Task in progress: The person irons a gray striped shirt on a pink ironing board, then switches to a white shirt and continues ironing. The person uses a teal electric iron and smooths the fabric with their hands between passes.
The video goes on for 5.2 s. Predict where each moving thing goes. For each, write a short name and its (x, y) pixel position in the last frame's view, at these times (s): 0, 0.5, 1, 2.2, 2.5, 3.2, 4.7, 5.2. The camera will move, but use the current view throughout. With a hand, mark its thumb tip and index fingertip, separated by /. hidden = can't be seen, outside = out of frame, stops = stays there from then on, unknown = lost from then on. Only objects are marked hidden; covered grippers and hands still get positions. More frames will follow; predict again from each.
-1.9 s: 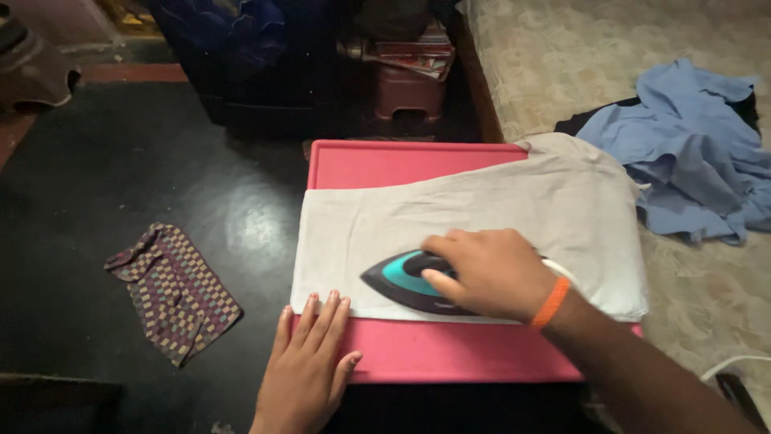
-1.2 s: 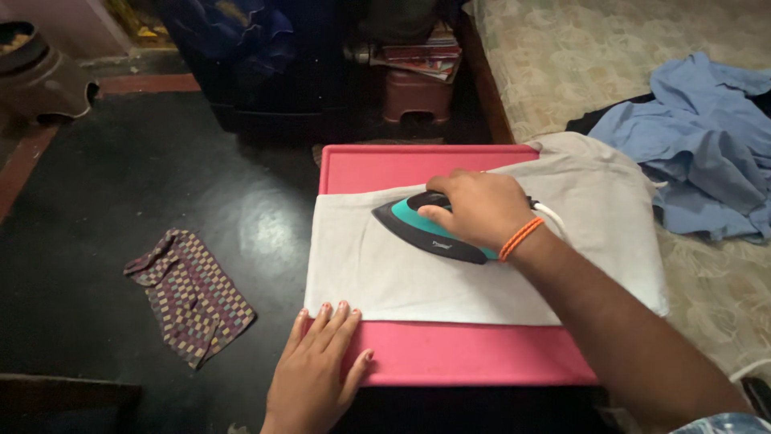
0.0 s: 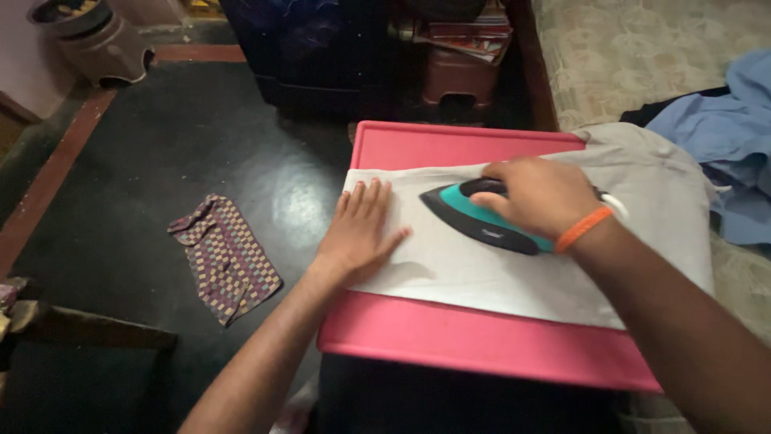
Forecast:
teal and black electric iron: (506, 217) (528, 222) (581, 220) (577, 210) (542, 213) (461, 214) (583, 226) (586, 226)
left hand: (408, 227)/(385, 179) (439, 233)/(412, 175) (439, 236)/(413, 175) (421, 223)/(405, 173) (392, 216)/(388, 179) (323, 216)/(272, 169) (432, 250)/(418, 189) (401, 225)/(387, 165)
right hand: (479, 202)/(490, 184) (501, 203)/(514, 179) (556, 192)/(574, 173) (558, 182)/(573, 164) (514, 194)/(525, 172) (433, 210)/(440, 186) (557, 209)/(572, 181) (561, 209)/(573, 183)

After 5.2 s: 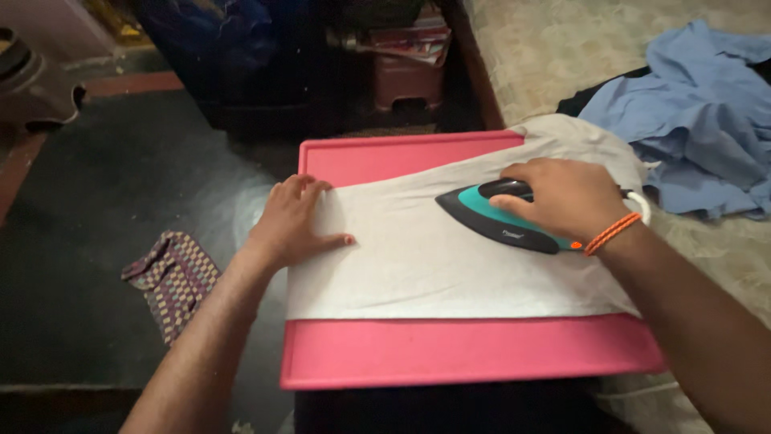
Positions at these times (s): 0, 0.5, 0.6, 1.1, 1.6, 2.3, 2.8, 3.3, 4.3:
teal and black electric iron: (523, 217) (523, 217) (522, 217) (510, 217) (417, 237) (406, 271) (494, 206) (470, 208) (519, 202)
white garment: (479, 239) (490, 240) (486, 240) (465, 241) (462, 246) (477, 232) stops
left hand: (350, 241)/(328, 184) (341, 230)/(338, 212) (338, 231)/(333, 214) (305, 219)/(291, 198) (286, 203)/(288, 219) (268, 194)/(266, 194) (366, 293)/(339, 227) (385, 300)/(357, 230) (388, 236)/(370, 191)
right hand: (497, 204)/(506, 176) (494, 207)/(503, 180) (494, 207)/(504, 183) (486, 206)/(494, 178) (385, 237)/(395, 208) (371, 275)/(383, 248) (465, 198)/(476, 171) (439, 198)/(450, 173) (490, 191)/(501, 165)

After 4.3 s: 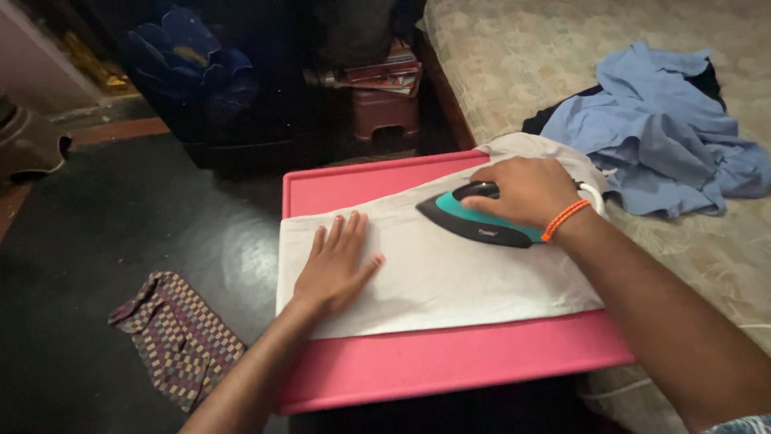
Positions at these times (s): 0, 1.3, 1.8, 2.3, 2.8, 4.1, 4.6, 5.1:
teal and black electric iron: (494, 215) (417, 291) (495, 279) (407, 296) (486, 271) (433, 281) (457, 284) (401, 293)
left hand: (375, 255)/(357, 214) (304, 229)/(311, 193) (298, 232)/(310, 193) (273, 240)/(293, 197) (277, 242)/(303, 199) (264, 247)/(292, 202) (264, 250)/(288, 204) (246, 252)/(278, 202)
right hand: (467, 206)/(475, 181) (396, 298)/(406, 272) (473, 283)/(473, 253) (379, 302)/(398, 275) (459, 273)/(470, 246) (416, 274)/(411, 250) (436, 280)/(416, 261) (378, 289)/(370, 273)

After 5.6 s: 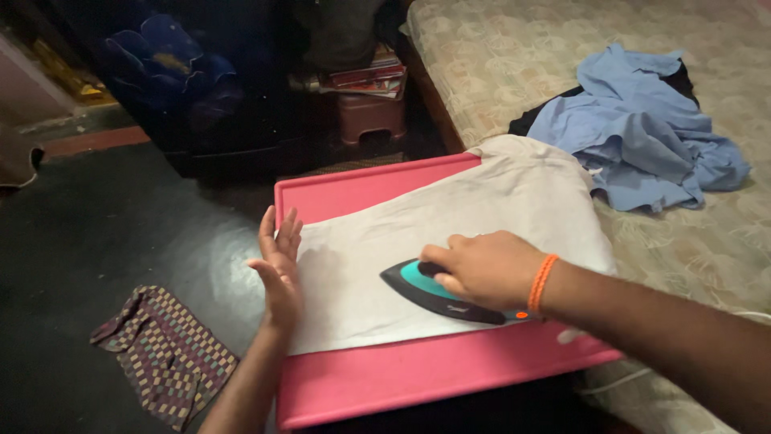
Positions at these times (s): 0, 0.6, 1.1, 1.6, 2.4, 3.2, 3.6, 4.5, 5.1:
teal and black electric iron: (460, 289) (435, 274) (468, 267) (429, 258) (470, 246) (476, 249) (467, 270) (492, 276) (462, 281)
left hand: (251, 266)/(272, 209) (381, 359)/(360, 274) (401, 398)/(386, 304) (399, 409)/(393, 311) (423, 303)/(400, 234) (414, 286)/(384, 221) (367, 246)/(347, 210) (332, 230)/(314, 199) (333, 237)/(311, 201)
right hand: (440, 282)/(425, 262) (411, 254)/(383, 233) (438, 242)/(421, 216) (403, 227)/(394, 205) (453, 211)/(443, 189) (457, 211)/(450, 189) (441, 237)/(422, 219) (466, 259)/(434, 238) (435, 266)/(420, 245)

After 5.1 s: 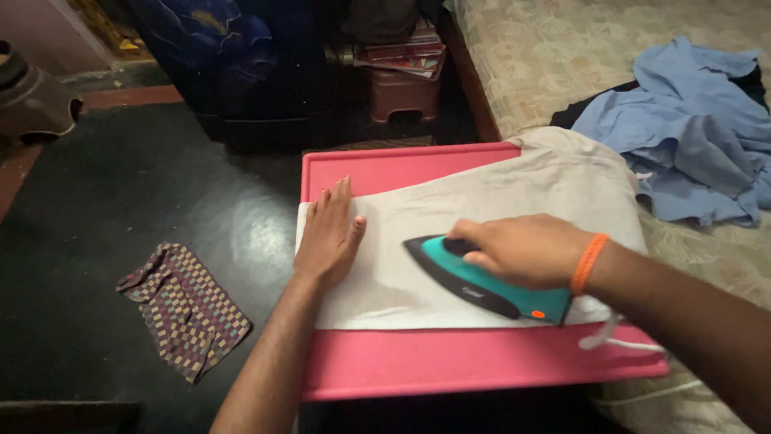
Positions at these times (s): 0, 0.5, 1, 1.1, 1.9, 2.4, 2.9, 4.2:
teal and black electric iron: (496, 280) (463, 283) (511, 253) (514, 251) (507, 244) (520, 240) (521, 248) (508, 250)
left hand: (365, 219)/(344, 179) (353, 211)/(337, 175) (386, 237)/(363, 192) (389, 241)/(363, 194) (393, 258)/(380, 208) (449, 256)/(420, 197) (453, 259)/(423, 197) (419, 238)/(402, 195)
right hand: (470, 261)/(455, 237) (434, 256)/(430, 236) (493, 212)/(498, 193) (500, 211)/(498, 188) (497, 202)/(492, 178) (517, 197)/(513, 176) (519, 208)/(514, 186) (488, 215)/(474, 193)

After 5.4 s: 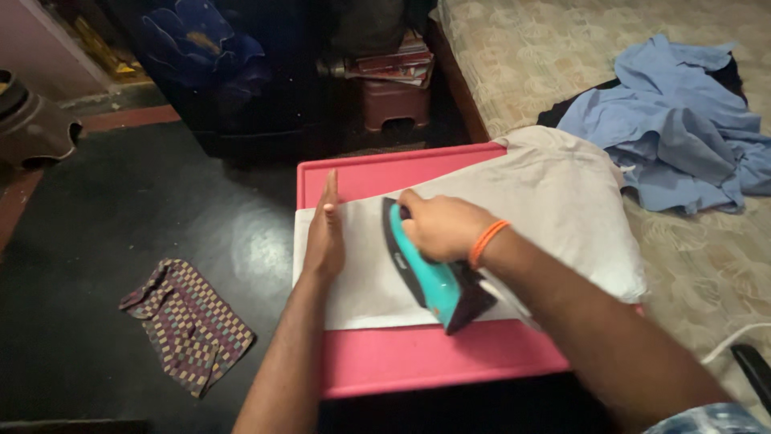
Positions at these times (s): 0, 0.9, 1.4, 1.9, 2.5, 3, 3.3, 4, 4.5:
teal and black electric iron: (431, 265) (480, 261) (454, 259) (534, 242) (476, 265) (456, 220) (435, 227) (452, 209) (439, 205)
left hand: (327, 209)/(331, 171) (339, 206)/(341, 171) (367, 215)/(357, 178) (409, 242)/(386, 193) (361, 239)/(324, 188) (355, 289)/(301, 227) (324, 289)/(265, 227) (354, 289)/(308, 229) (336, 339)/(284, 283)
right hand: (413, 221)/(410, 201) (465, 217)/(457, 198) (445, 220)/(444, 200) (528, 201)/(528, 178) (457, 261)/(422, 239) (422, 220)/(420, 199) (396, 224)/(398, 208) (412, 201)/(417, 186) (398, 197)/(400, 189)

